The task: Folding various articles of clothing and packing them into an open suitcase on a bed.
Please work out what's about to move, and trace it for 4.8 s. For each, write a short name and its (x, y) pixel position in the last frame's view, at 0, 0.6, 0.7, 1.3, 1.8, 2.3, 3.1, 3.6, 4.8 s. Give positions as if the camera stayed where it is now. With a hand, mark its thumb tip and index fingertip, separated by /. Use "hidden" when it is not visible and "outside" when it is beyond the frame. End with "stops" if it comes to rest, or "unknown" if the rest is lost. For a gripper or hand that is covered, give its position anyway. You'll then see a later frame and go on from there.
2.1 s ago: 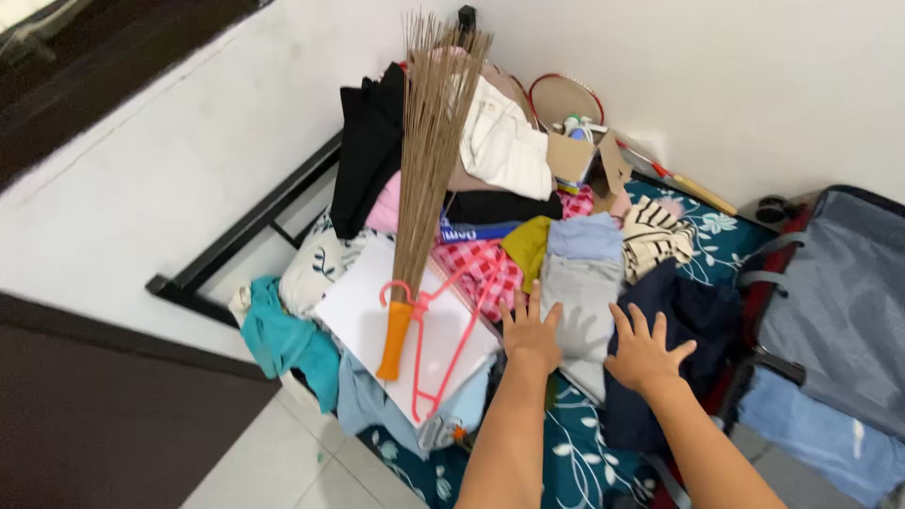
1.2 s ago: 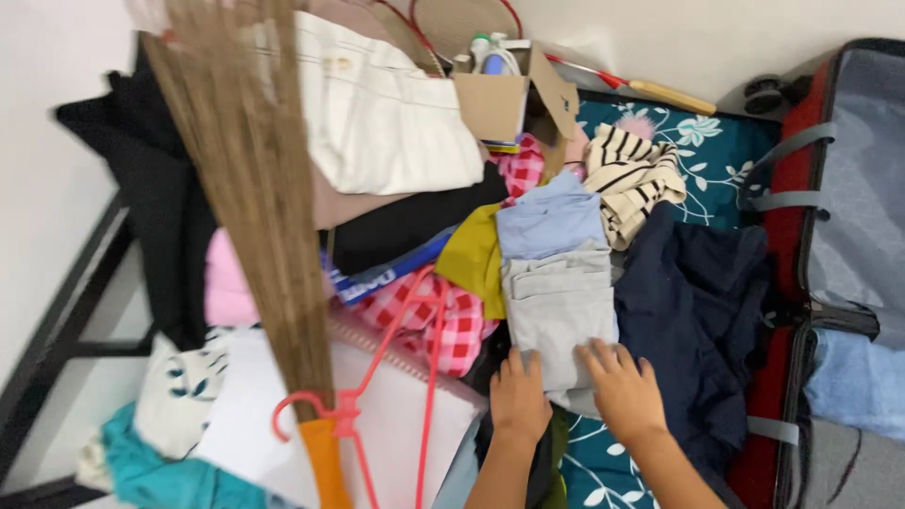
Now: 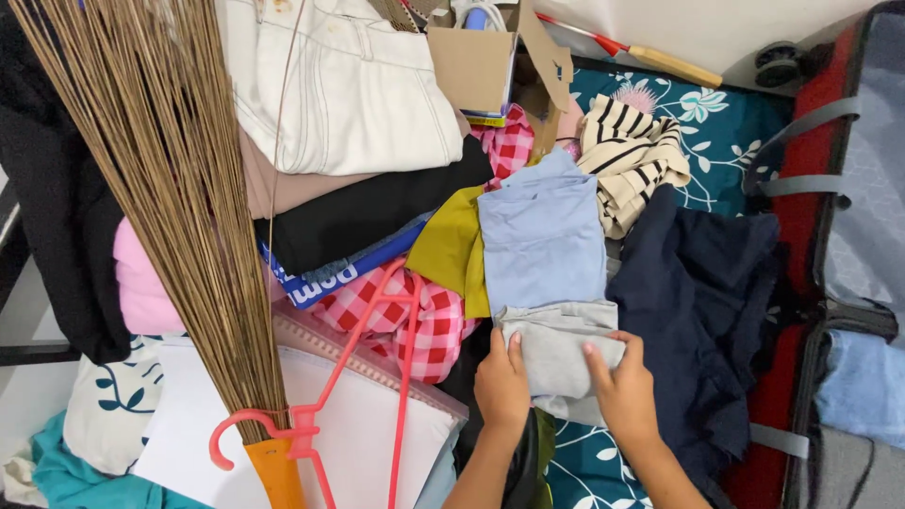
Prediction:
light gray folded garment: (561, 351) (546, 352) (547, 356) outside outside outside outside outside outside
left hand: (517, 336)/(507, 332) (501, 355)/(478, 359) (535, 384)/(512, 394) outside/(645, 463) outside outside outside (898, 431)/(840, 381) (859, 465)/(816, 426)
right hand: (587, 347)/(612, 339) (590, 311)/(614, 315) (594, 317)/(613, 324) (780, 508)/(761, 503) outside outside outside outside outside

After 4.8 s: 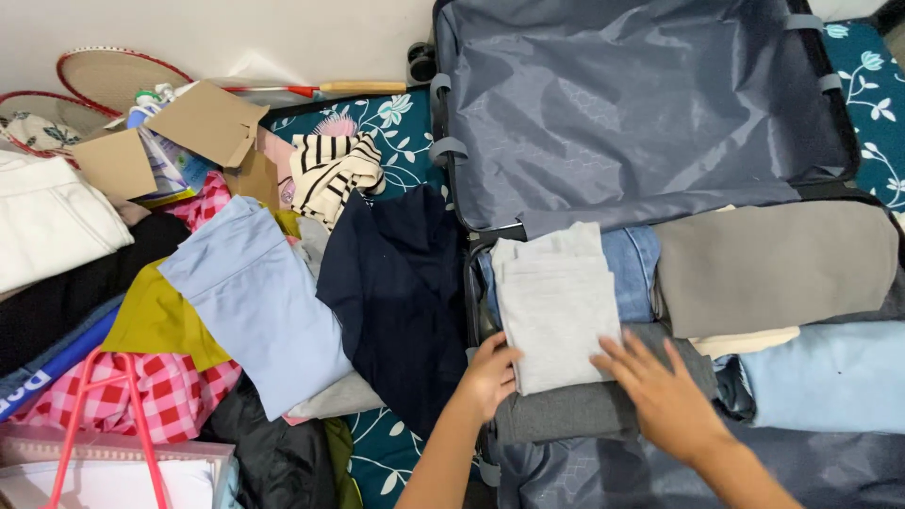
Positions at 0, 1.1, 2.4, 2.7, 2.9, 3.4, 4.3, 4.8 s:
light gray folded garment: (557, 310) (525, 334) stops
light blue Garden T-shirt: (257, 301) (268, 309) (422, 431) (363, 452) (308, 472) outside outside outside
left hand: (521, 352)/(511, 335) (323, 401)/(320, 374) (276, 431)/(296, 437) unknown
right hand: (650, 392)/(591, 349) (417, 448)/(388, 400) (499, 468)/(491, 436) unknown

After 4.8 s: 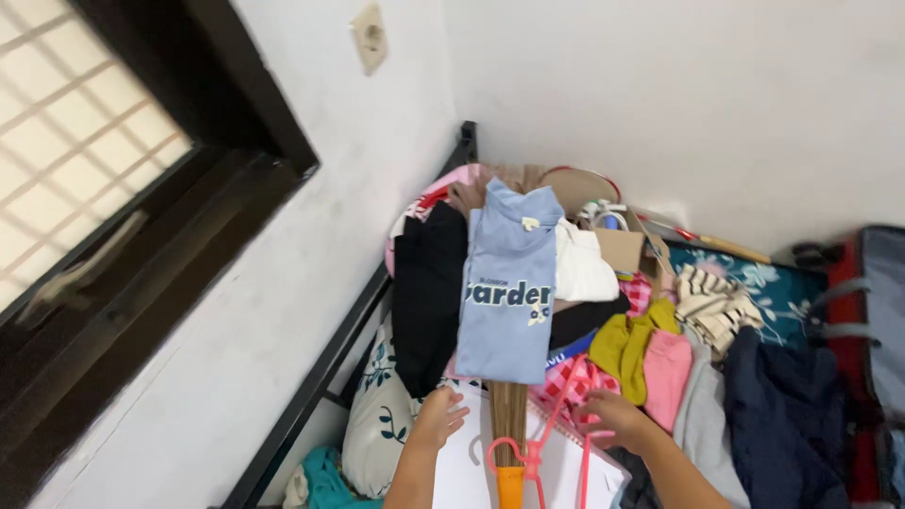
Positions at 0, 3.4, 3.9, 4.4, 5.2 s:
pink Mickey Mouse T-shirt: (666, 376) (681, 408) (720, 437) (796, 493) (754, 398)
gray tank top: (707, 421) hidden hidden hidden outside
right hand: (581, 408)/(578, 396) (725, 441)/(710, 424) unknown

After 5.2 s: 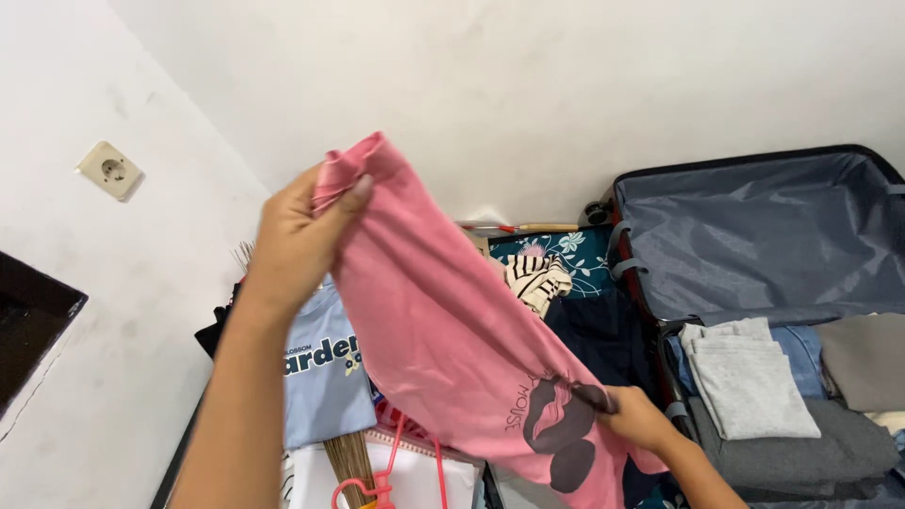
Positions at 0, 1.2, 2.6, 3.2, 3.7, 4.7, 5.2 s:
pink Mickey Mouse T-shirt: (474, 346) (450, 409) (509, 358) (665, 326) outside outside outside
left hand: (366, 187)/(374, 181) (255, 474)/(269, 460) (352, 359)/(348, 353) (322, 225)/(336, 203) (501, 138)/(511, 132) (708, 224)/(689, 262) outside
right hand: (598, 418)/(588, 400) (648, 451)/(619, 417) (709, 322)/(700, 298) outside outside outside outside

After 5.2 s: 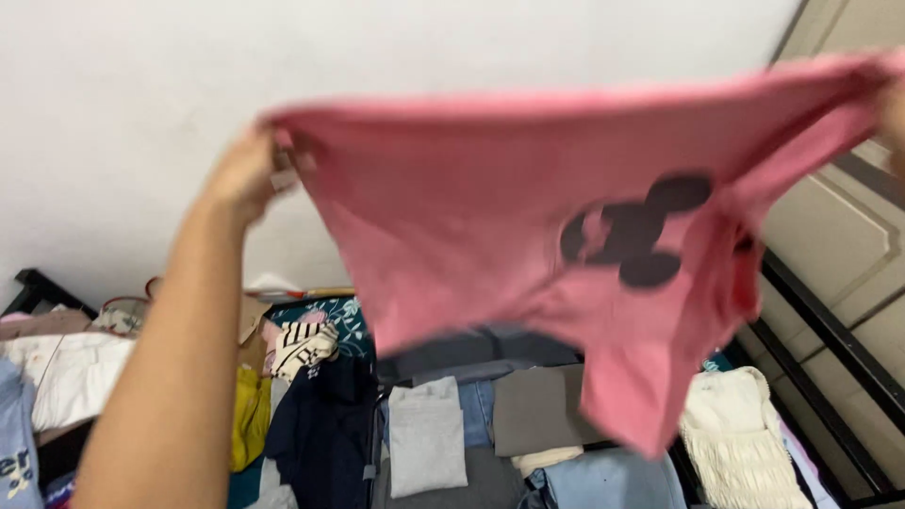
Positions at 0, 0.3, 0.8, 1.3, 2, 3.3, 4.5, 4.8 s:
pink Mickey Mouse T-shirt: (573, 233) (532, 237) (545, 444) (539, 425) (534, 415) (540, 421) (554, 395) (543, 399)
left hand: (280, 124)/(294, 129) (205, 263)/(229, 248) outside (350, 440)/(351, 448) (371, 439)/(360, 417) (372, 469)/(362, 469) (598, 398)/(601, 394) (574, 435)/(584, 431)

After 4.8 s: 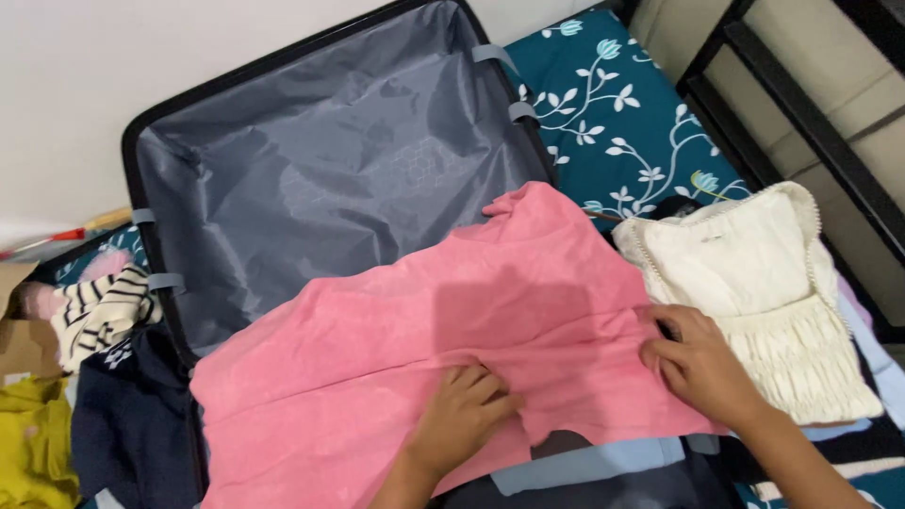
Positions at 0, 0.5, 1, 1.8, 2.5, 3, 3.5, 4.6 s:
pink Mickey Mouse T-shirt: (452, 361) (453, 365) (469, 356) (463, 411) (458, 411) (466, 400) (465, 406) (283, 446)
left hand: (501, 417)/(517, 408) (340, 312)/(335, 295) (322, 317)/(312, 297) outside/(240, 461) (506, 397)/(498, 387) (300, 387)/(294, 380) (300, 431)/(280, 393) outside/(344, 478)
right hand: (663, 357)/(650, 354) (587, 243)/(583, 228) (591, 212)/(619, 212) (685, 413)/(663, 396) (666, 338)/(679, 360) (661, 279)/(685, 287) (585, 386)/(585, 334) outside/(276, 502)

